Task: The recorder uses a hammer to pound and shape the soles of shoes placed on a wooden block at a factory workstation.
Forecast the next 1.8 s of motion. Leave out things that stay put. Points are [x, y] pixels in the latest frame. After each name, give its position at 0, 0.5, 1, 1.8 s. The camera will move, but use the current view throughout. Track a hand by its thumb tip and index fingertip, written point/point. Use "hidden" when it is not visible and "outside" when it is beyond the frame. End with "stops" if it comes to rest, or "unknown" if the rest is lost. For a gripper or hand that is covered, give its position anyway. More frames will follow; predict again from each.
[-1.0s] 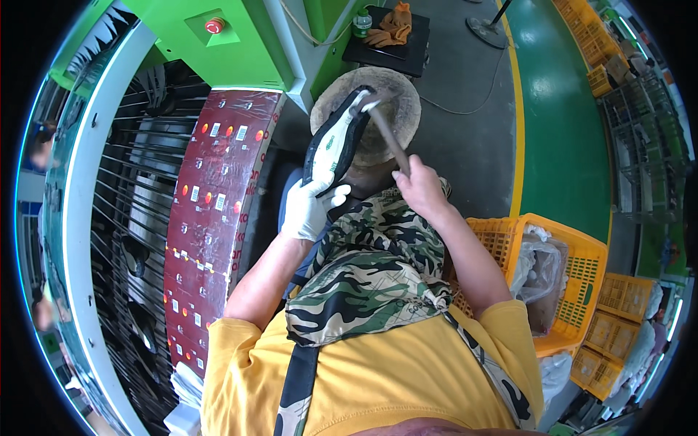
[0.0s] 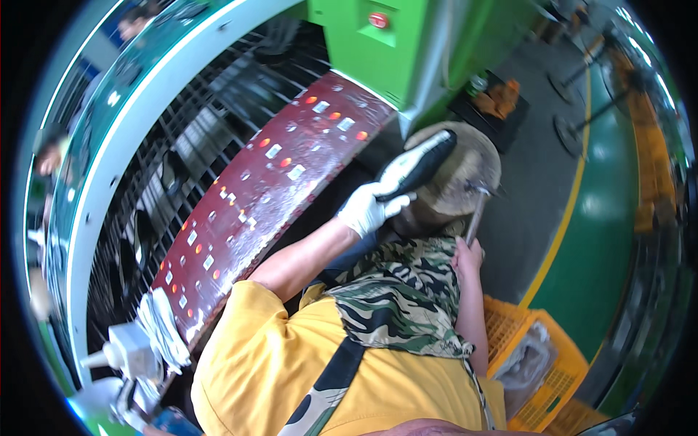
black shoe with white sole: [412, 169] [283, 140] [210, 109] [254, 75]
hammer with wooden handle: [477, 215] [481, 210] [475, 208] [466, 203]
left hand: [388, 186]/[403, 179] [272, 171]/[282, 156] [220, 115]/[228, 111] [265, 76]/[264, 73]
right hand: [457, 237]/[460, 241] [466, 233]/[470, 238] [459, 231]/[464, 235] [452, 220]/[453, 226]

